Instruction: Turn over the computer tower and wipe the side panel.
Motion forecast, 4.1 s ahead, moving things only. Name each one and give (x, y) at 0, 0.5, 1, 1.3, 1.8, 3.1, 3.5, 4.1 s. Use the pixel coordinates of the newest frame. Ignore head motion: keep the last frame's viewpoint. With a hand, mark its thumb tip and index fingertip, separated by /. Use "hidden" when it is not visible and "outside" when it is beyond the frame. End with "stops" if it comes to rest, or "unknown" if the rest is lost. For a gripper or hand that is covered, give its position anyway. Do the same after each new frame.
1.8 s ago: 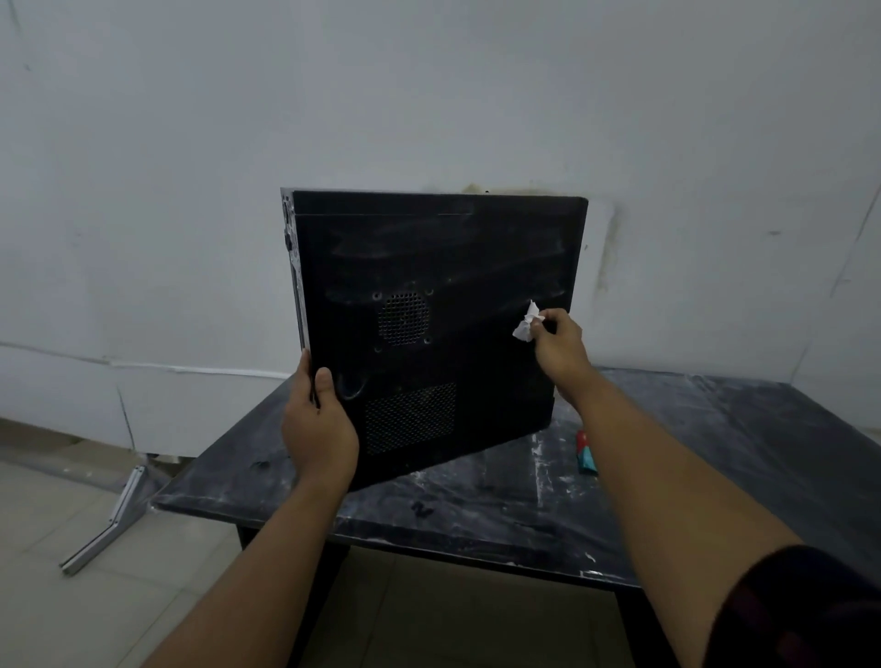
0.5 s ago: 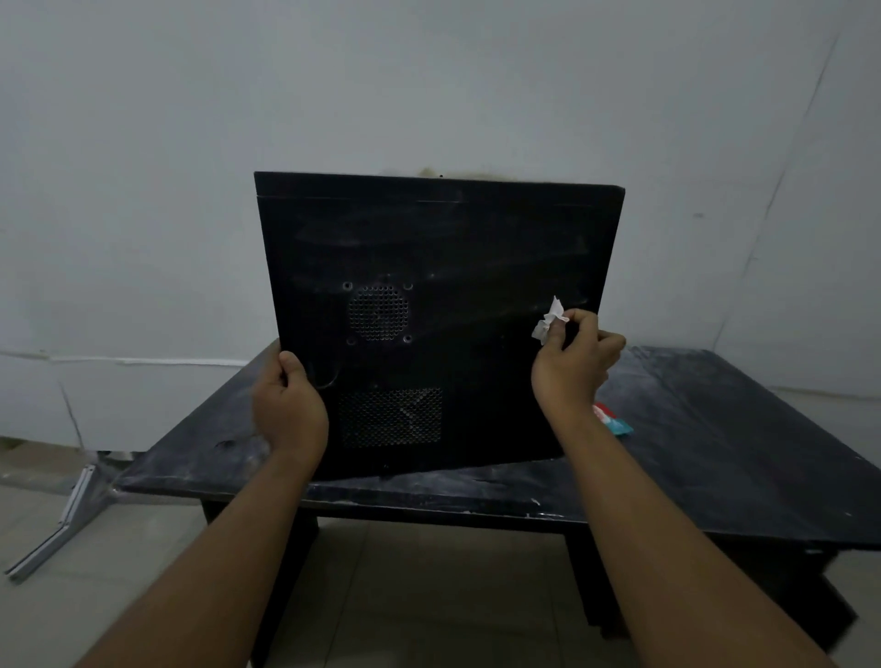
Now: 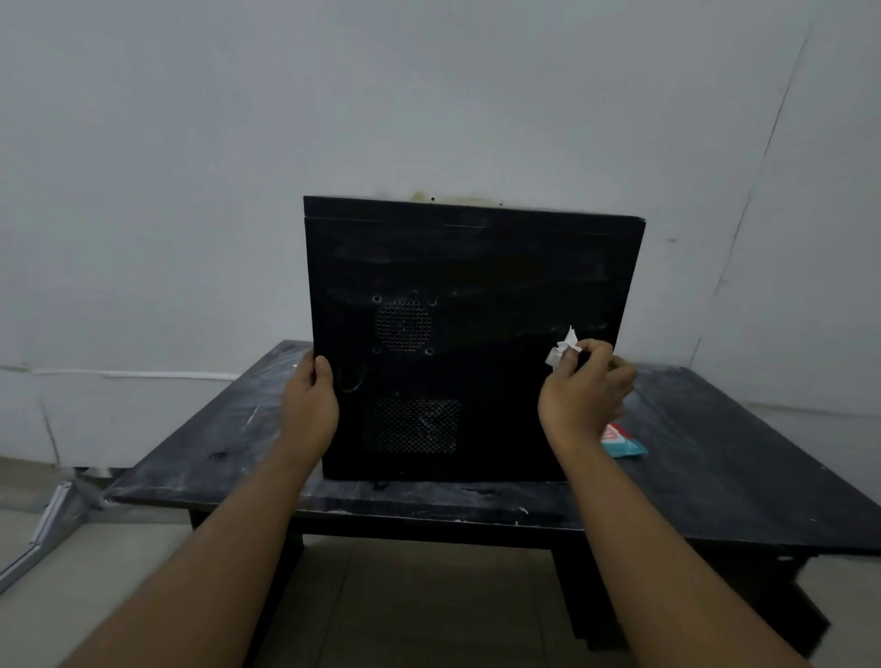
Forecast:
crumpled white wipe: (563, 348) (432, 233) (356, 213) (341, 227) (360, 236) (323, 220) (328, 252) (333, 296)
left hand: (322, 355)/(334, 343) (343, 248)/(310, 192) (320, 266)/(325, 199) (323, 267)/(329, 203) (355, 236)/(354, 222) (322, 219)/(323, 219) (330, 253)/(330, 252) (324, 300)/(331, 297)
right hand: (574, 355)/(580, 351) (445, 235)/(447, 232) (363, 211)/(370, 220) (349, 219)/(356, 221) (364, 234)/(386, 173) (371, 293)/(390, 192) (371, 295)/(389, 197) (379, 285)/(387, 182)

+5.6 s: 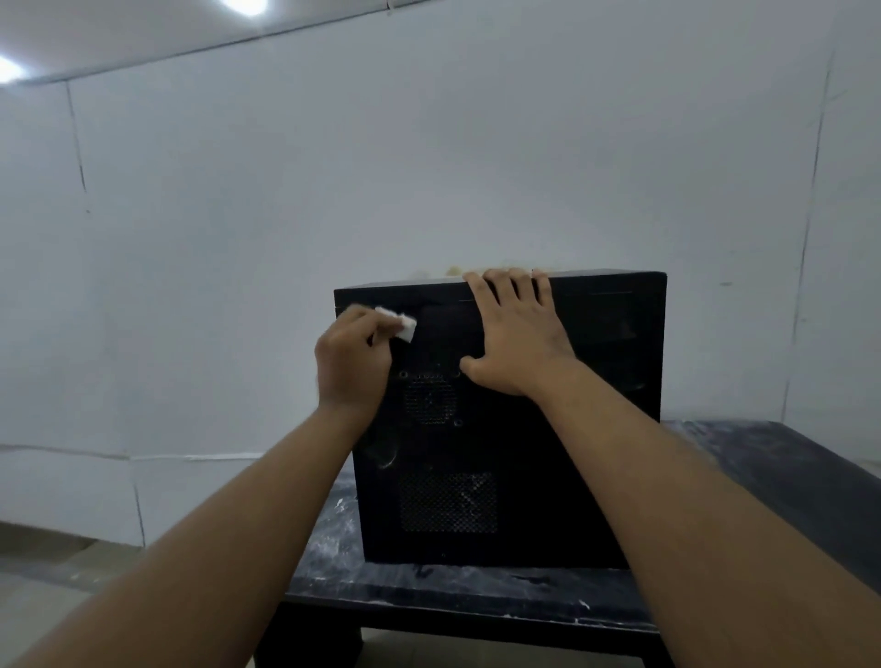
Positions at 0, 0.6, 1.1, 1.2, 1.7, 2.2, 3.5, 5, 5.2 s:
crumpled white wipe: (402, 325) (420, 290) (446, 293) (445, 331) (453, 333) (474, 324) (470, 293) (503, 280) (496, 318)
left hand: (387, 330)/(400, 326) (399, 291)/(413, 293) (428, 296)/(438, 297) (429, 326)/(437, 329) (438, 333)/(449, 332) (456, 323)/(469, 325) (457, 291)/(461, 294) (484, 347)/(466, 273) (483, 346)/(466, 272)
right hand: (460, 357)/(472, 270) (469, 361)/(472, 270) (471, 362)/(473, 270) (474, 361)/(472, 271) (482, 356)/(473, 271) (517, 355)/(510, 266) (522, 350)/(508, 270) (509, 284)/(512, 277) (508, 315)/(513, 322)

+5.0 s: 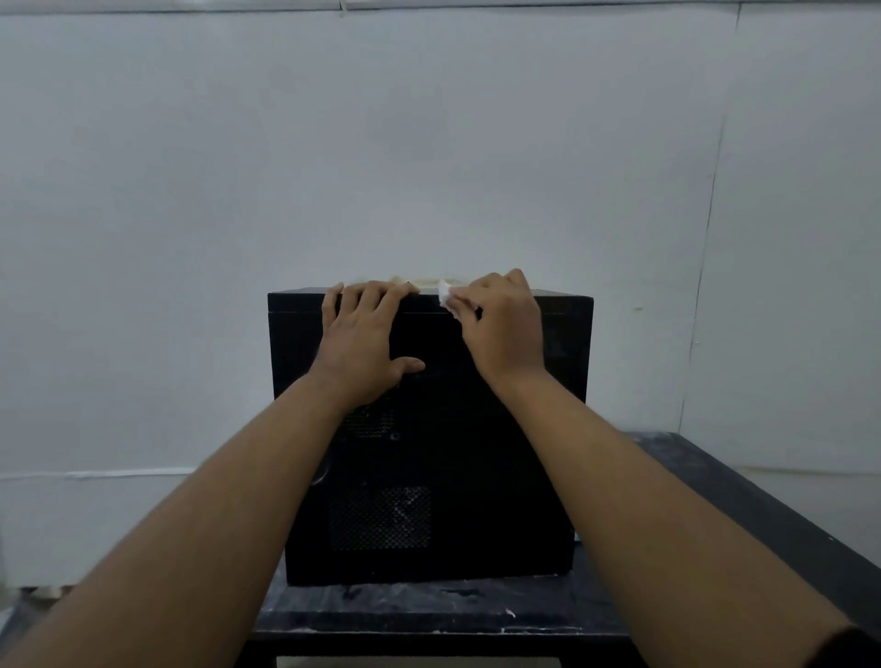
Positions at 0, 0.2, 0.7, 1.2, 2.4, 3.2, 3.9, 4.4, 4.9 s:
crumpled white wipe: (447, 295) (439, 332) (439, 333) (451, 335) (498, 337) (547, 292) (539, 343) (576, 331) (578, 318)
left hand: (425, 361)/(411, 286) (424, 360)/(411, 285) (424, 359)/(414, 278) (423, 361)/(418, 280) (418, 357)/(441, 277) stops
right hand: (453, 300)/(456, 293) (450, 330)/(455, 337) (452, 337)/(451, 341) (465, 341)/(467, 350) (509, 339)/(515, 349) (550, 300)/(554, 306) (547, 350)/(550, 358) (576, 336)/(581, 340) (582, 318)/(585, 324)

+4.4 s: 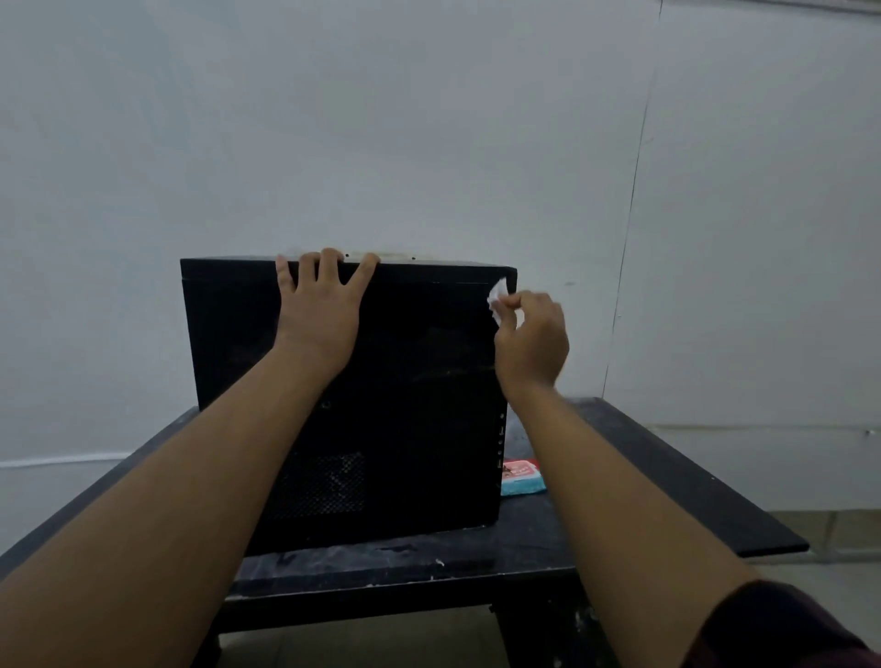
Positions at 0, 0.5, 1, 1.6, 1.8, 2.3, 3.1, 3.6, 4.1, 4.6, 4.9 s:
crumpled white wipe: (500, 299) (501, 287) (497, 285) (491, 286) (485, 337) (510, 282) (470, 361) (462, 349) (445, 337) (433, 335) (433, 309)
right hand: (500, 304)/(504, 308) (505, 287)/(508, 293) (499, 287)/(503, 291) (493, 287)/(497, 289) (490, 342)/(497, 345) (508, 283)/(510, 292) (484, 367)/(484, 372) (480, 360)/(479, 362) (460, 345)/(459, 349) (444, 340)/(445, 345) (446, 312)/(449, 319)

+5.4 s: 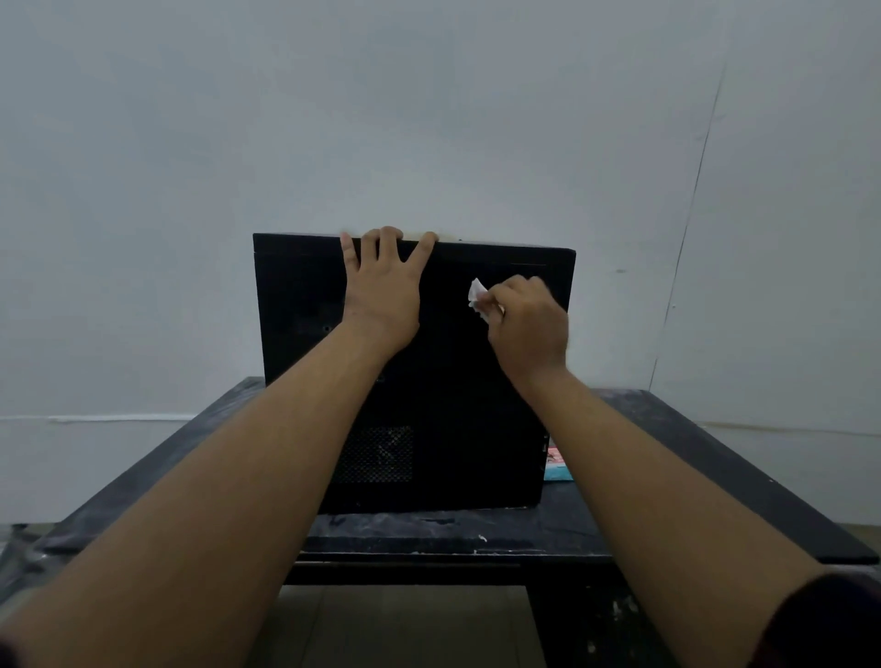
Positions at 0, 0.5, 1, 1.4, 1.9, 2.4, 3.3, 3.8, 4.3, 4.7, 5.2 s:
crumpled white wipe: (478, 295) (450, 306) (449, 331) (439, 334) (436, 384) (405, 382) (385, 343) (368, 335) (322, 324) (325, 310) (341, 324)
left hand: (407, 309)/(425, 228) (424, 327)/(430, 287) (436, 322)/(439, 321) (430, 322)/(431, 329) (423, 372)/(428, 376) (389, 377)/(395, 380) (362, 339)/(371, 342) (347, 334)/(353, 338) (310, 322)/(306, 327) (314, 304)/(311, 308) (334, 321)/(332, 329)
right hand: (488, 299)/(490, 303) (451, 312)/(462, 280) (491, 286)/(487, 218) (455, 327)/(468, 234) (449, 358)/(474, 230) (433, 356)/(470, 233) (426, 338)/(470, 237) (378, 320)/(378, 230) (385, 318)/(376, 227) (375, 323)/(369, 225) (356, 318)/(368, 227)

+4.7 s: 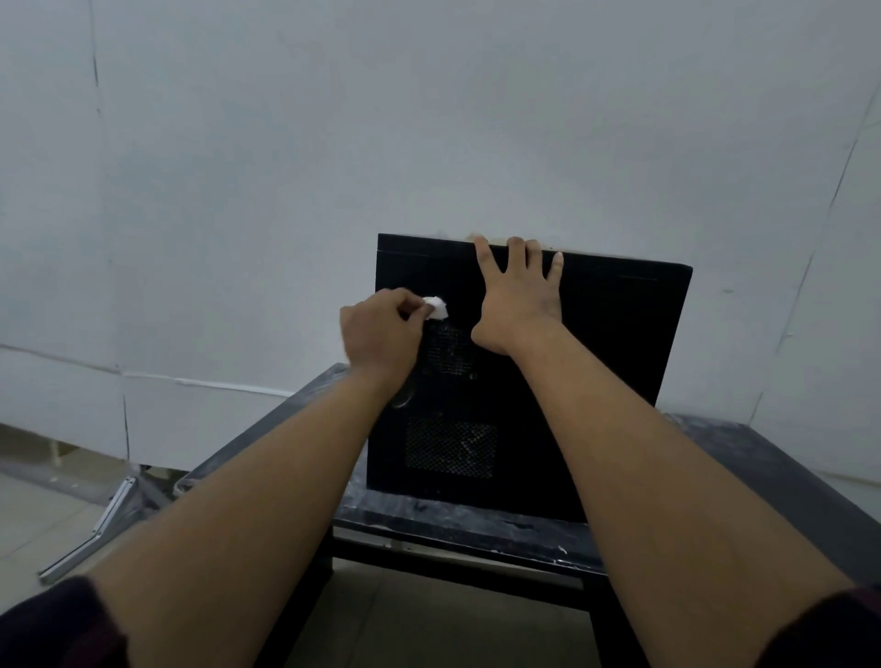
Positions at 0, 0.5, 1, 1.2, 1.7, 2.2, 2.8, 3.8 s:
crumpled white wipe: (435, 307) (448, 322) (404, 329) (415, 373) (417, 376) (402, 330) (400, 332) (423, 373)
left hand: (427, 301)/(423, 304) (442, 318)/(440, 325) (393, 329)/(391, 334) (398, 371)/(402, 375) (398, 376)/(403, 382) (385, 334)/(386, 338) (386, 334)/(385, 337) (404, 371)/(407, 378)

